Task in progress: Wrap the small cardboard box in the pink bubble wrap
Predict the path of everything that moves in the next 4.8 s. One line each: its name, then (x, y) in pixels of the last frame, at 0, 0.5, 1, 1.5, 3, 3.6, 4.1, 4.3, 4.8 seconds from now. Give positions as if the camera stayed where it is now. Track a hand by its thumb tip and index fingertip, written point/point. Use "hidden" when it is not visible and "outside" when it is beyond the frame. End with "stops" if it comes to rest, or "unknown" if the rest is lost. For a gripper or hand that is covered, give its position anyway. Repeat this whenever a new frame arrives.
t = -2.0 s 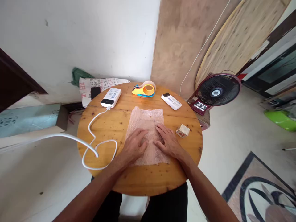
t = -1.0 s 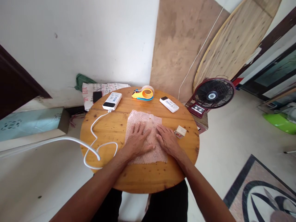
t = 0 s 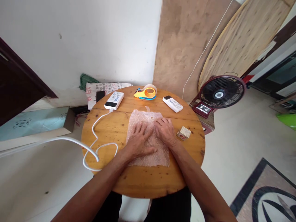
small cardboard box: (184, 133) (184, 133) (184, 133) (184, 133) hidden (174, 134) (154, 126) (155, 127) (152, 132)
left hand: (155, 150)/(153, 129) (148, 136)/(144, 125) (154, 146)/(152, 130) (157, 152)/(158, 135) (158, 156)/(159, 137) (158, 156)/(159, 137) (158, 156)/(159, 136) (150, 142)/(156, 135) (139, 132)/(145, 129)
right hand: (155, 126)/(154, 124) (155, 128)/(154, 119) (157, 126)/(155, 119) (159, 124)/(157, 118) (169, 123)/(164, 117) (173, 139)/(172, 129) (153, 125)/(153, 122) (155, 128)/(154, 122) (152, 139)/(151, 128)

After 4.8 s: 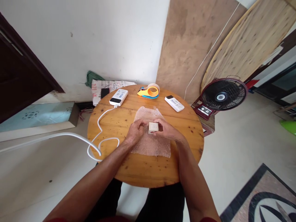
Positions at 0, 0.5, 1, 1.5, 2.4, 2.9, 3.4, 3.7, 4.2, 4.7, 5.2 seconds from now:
pink bubble wrap sheet: (151, 132) (151, 132) (151, 132) (151, 132) (149, 131) (150, 122) (150, 122) (150, 122) (153, 125) (153, 126) (150, 124)
left hand: (141, 128)/(147, 125) (141, 129)/(148, 124) (143, 129)/(148, 123) (143, 129)/(151, 123) (151, 130)/(153, 123) (141, 121)/(142, 115) (150, 127)/(146, 113) (152, 126)/(151, 124) (151, 127)/(152, 129) (151, 127)/(150, 128) (150, 126)/(148, 128)
right hand: (153, 135)/(152, 124) (152, 133)/(152, 126) (152, 134)/(152, 126) (152, 136)/(151, 124) (160, 150)/(156, 152) (162, 127)/(164, 134) (159, 124)/(157, 127) (158, 124)/(157, 126) (160, 129)/(160, 131) (160, 130)/(161, 132) (155, 133)/(154, 131)

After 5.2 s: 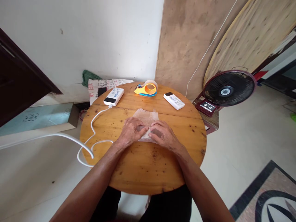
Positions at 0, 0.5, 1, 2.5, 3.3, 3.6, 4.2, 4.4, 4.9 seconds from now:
pink bubble wrap sheet: (146, 125) (144, 126) (144, 126) (152, 125) (150, 125) (150, 125) (153, 126) stops
left hand: (146, 127)/(144, 129) (136, 127)/(134, 129) (136, 127)/(128, 121) (146, 135)/(150, 131) (144, 133)/(143, 134) (142, 136)/(150, 138) (147, 137)/(151, 137) stops
right hand: (151, 135)/(150, 133) (150, 136)/(150, 133) (151, 136)/(145, 132) (151, 136)/(150, 125) (149, 130)/(149, 130) (150, 129)/(151, 132) (158, 128)/(154, 126) (161, 134)/(159, 129) (163, 136)/(167, 130)

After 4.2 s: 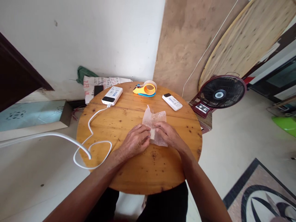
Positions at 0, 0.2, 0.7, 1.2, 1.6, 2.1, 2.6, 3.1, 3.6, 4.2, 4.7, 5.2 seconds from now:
right hand: (158, 129)/(154, 127) (160, 134)/(159, 130) (162, 137)/(165, 131) (163, 135)/(163, 129) (154, 130)/(155, 125) (157, 130)/(154, 126) (157, 136)/(153, 123) (152, 128)/(149, 127) (160, 119)/(157, 120) (160, 118)/(152, 111) (156, 117)/(159, 110) (155, 117)/(155, 116)

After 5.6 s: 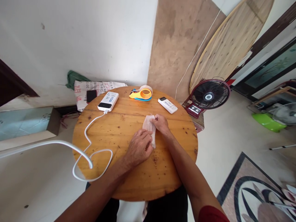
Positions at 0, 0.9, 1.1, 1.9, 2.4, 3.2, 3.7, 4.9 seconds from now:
pink bubble wrap sheet: (149, 129) (150, 130) (150, 132) (149, 141) (148, 142) (149, 142) (147, 140) (148, 144)
left hand: (149, 144)/(152, 144) (148, 141)/(152, 137) (148, 141)/(152, 137) (146, 142)/(148, 132) (145, 144)/(148, 139) (148, 142)/(148, 138) (147, 136)/(147, 137) (152, 141)/(152, 137)
right hand: (152, 120)/(153, 121) (152, 124)/(156, 124) (154, 132)/(158, 131) (155, 145)/(154, 146) (152, 148)/(149, 148) (154, 144)/(151, 143) (150, 144)/(149, 133) (153, 143)/(150, 136)

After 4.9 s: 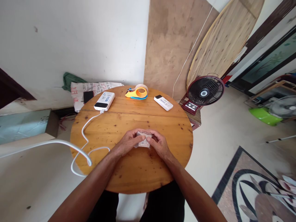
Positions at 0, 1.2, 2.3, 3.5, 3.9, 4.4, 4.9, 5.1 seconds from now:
pink bubble wrap sheet: (143, 139) (142, 139) (140, 137) (146, 133) stops
left hand: (146, 137)/(147, 133) (145, 135)/(146, 133) (142, 132)/(143, 128) (143, 136)/(143, 123) (144, 137)/(148, 130) (145, 139)/(149, 132) stops
right hand: (148, 138)/(145, 132) (149, 140)/(144, 133) (146, 144)/(150, 129) (148, 137)/(150, 127) (148, 138)/(149, 128) (148, 138)/(147, 130) (149, 139)/(149, 128) (149, 138)/(147, 130)

